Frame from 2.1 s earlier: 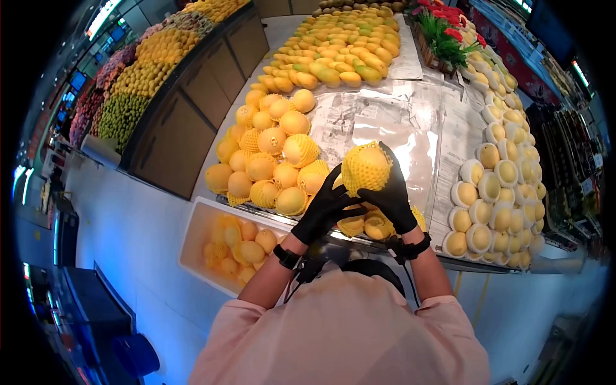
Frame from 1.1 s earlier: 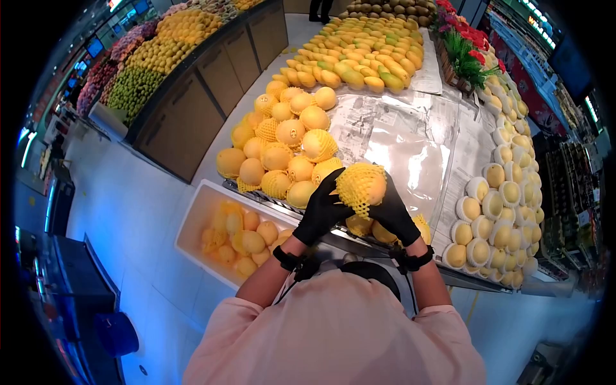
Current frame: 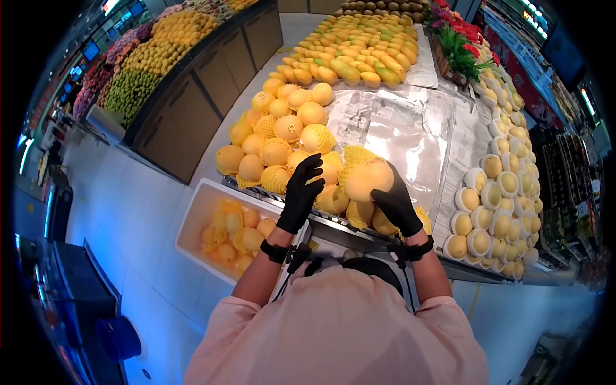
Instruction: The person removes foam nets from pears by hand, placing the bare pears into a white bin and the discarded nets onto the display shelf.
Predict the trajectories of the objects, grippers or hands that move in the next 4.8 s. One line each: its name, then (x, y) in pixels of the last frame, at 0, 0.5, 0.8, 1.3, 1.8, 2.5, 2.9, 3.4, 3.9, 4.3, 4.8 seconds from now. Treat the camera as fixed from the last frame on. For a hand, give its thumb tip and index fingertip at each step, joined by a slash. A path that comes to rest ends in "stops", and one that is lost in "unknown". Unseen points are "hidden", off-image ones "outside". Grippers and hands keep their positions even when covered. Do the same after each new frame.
pale yellow pear: (370, 180) (332, 182) (308, 193) (237, 217) (201, 221) (213, 205) (220, 201) stops
yellow foam net: (358, 161) (353, 172) (335, 187) (262, 204) (217, 211) (227, 202) (236, 206) hidden hidden hidden hidden
left hand: (328, 186)/(322, 158) (346, 200)/(324, 165) (309, 206)/(312, 183) (242, 222)/(247, 209) (214, 221)/(208, 217) (219, 200)/(216, 202) (229, 196)/(226, 207) (228, 213)/(226, 214) (226, 216)/(228, 221) (247, 206)/(247, 218) (306, 200)/(305, 216)
right hand: (370, 192)/(377, 161) (341, 193)/(351, 168) (341, 189)/(344, 181) (334, 208)/(330, 194) (322, 212)/(320, 203) (340, 221)/(341, 217) (342, 221)/(342, 220) (335, 222)/(334, 221) (353, 217)/(350, 214) (421, 205)/(419, 207) (443, 211)/(440, 210)

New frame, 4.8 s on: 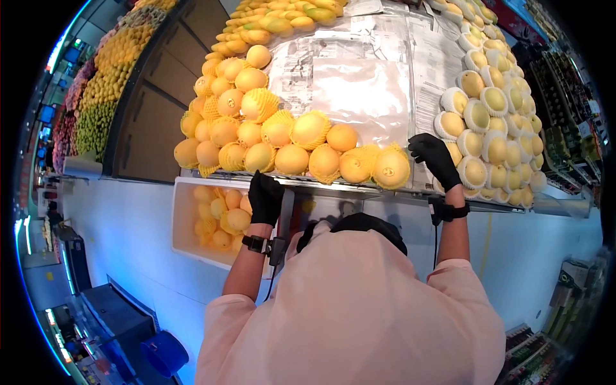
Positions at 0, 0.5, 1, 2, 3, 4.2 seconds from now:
orange-yellow pear: (342, 137) (342, 137) (341, 137) (360, 118) (368, 124) (309, 149)
left hand: (258, 171)/(260, 187) (265, 176)/(271, 191) (272, 201)/(277, 213) (274, 179)/(282, 192) (375, 146)/(354, 111) (339, 166)/(328, 145)
right hand: (415, 145)/(411, 144) (382, 137)/(378, 117) (346, 143)/(345, 120) (371, 109)/(358, 110) (368, 149)/(377, 94) (388, 139)/(375, 127)

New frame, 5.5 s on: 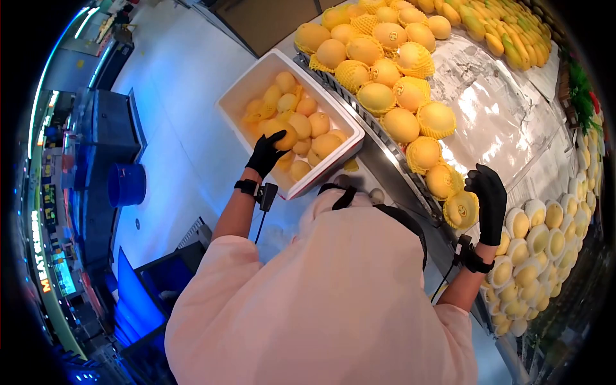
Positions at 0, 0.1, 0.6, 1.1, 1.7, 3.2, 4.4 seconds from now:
orange-yellow pear: (280, 135) (276, 134) (283, 144) (288, 147) stops
yellow foam net: (421, 65) (421, 65) (421, 65) (421, 65) (421, 65) (409, 60) (418, 65)
left hand: (280, 133)/(281, 127) (282, 134)/(280, 127) (299, 151)/(296, 142) (295, 159)/(295, 143) (301, 160)/(294, 143) (350, 120)/(352, 120) (328, 121)/(331, 119)
right hand: (482, 177)/(478, 167) (479, 173)/(474, 164) (458, 158)/(453, 149) (454, 157)/(450, 149) (456, 151)/(451, 143) (397, 57)/(422, 38) (417, 54)/(423, 43)

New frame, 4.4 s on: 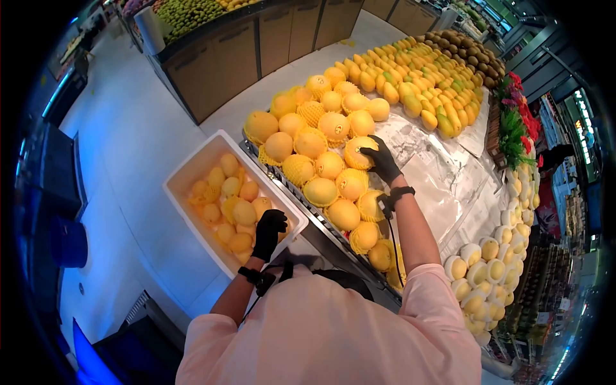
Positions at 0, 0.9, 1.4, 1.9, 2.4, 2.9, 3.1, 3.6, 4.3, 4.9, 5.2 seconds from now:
large pale yellow pear: (361, 152) (368, 153) (398, 157) (401, 206) (400, 218) (398, 219) (400, 222) (378, 228) (383, 209) (390, 217) (389, 220)
yellow foam net: (359, 156) (364, 154) (392, 157) (393, 204) (391, 214) (376, 203) (373, 200) (373, 197) (364, 198) (343, 181) (317, 195)
left hand: (279, 217)/(281, 215) (285, 210)/(288, 210) (323, 186)/(326, 188) (385, 199)/(381, 195) (385, 211)/(381, 209) (373, 208)/(374, 209) (372, 209)/(375, 209) (381, 251)/(391, 216) (364, 206)/(376, 193) (335, 192)/(352, 188) (308, 207)/(313, 199)
right hand: (362, 151)/(366, 136) (373, 163)/(373, 146) (421, 156)/(407, 141) (417, 219)/(418, 195) (422, 230)/(420, 204) (407, 234)/(418, 209) (402, 233)/(421, 210) (399, 236)/(409, 199) (387, 227)/(400, 201) (372, 239)/(388, 220) (370, 240)/(387, 222)

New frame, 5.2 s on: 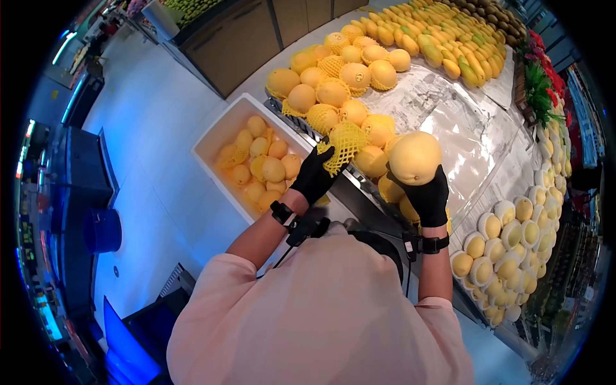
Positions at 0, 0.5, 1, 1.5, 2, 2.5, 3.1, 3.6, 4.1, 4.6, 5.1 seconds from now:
large pale yellow pear: (415, 158) (405, 154) (394, 155) (371, 160) (337, 163) (253, 155) (238, 157) (242, 158) stops
yellow foam net: (344, 144) (271, 140) (272, 146) stops
left hand: (330, 147)/(335, 141) (258, 150)/(268, 145) (293, 151)/(306, 146) (364, 163)/(363, 143) (335, 162)/(340, 148) (268, 169)/(255, 148) (240, 148)/(237, 153) (247, 151)/(238, 158) (247, 150)/(231, 161) (243, 154)/(233, 161) (231, 148)/(230, 153)
right hand: (395, 177)/(412, 157) (385, 173)/(403, 154) (391, 172)/(393, 153) (367, 174)/(389, 137) (371, 180)/(376, 146) (386, 176)/(387, 154) (393, 181)/(396, 163) (392, 185)/(398, 168) (406, 186)/(409, 173) (427, 192)/(427, 179) (446, 197)/(444, 186)

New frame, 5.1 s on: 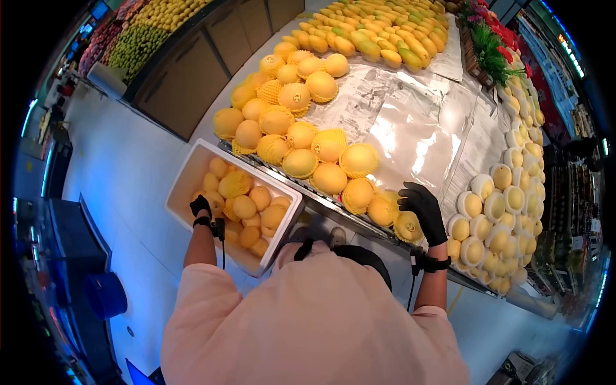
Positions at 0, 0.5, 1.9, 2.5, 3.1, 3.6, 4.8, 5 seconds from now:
yellow pear in foam net: (358, 160) (358, 160) (353, 160) (353, 160) (359, 162) (359, 162) (410, 169) (406, 176)
left hand: (200, 195)/(200, 199) (208, 166)/(214, 164) (273, 216)/(281, 229) (277, 213)/(283, 226) (279, 211)/(286, 222) (276, 210)/(282, 221) (394, 171)/(399, 163) (389, 172)/(397, 169)
right hand: (409, 197)/(406, 186) (416, 196)/(412, 186) (362, 179)/(351, 142) (362, 179)/(349, 146) (368, 179)/(357, 146) (368, 180)/(358, 147) (427, 171)/(424, 151) (415, 186)/(429, 158)

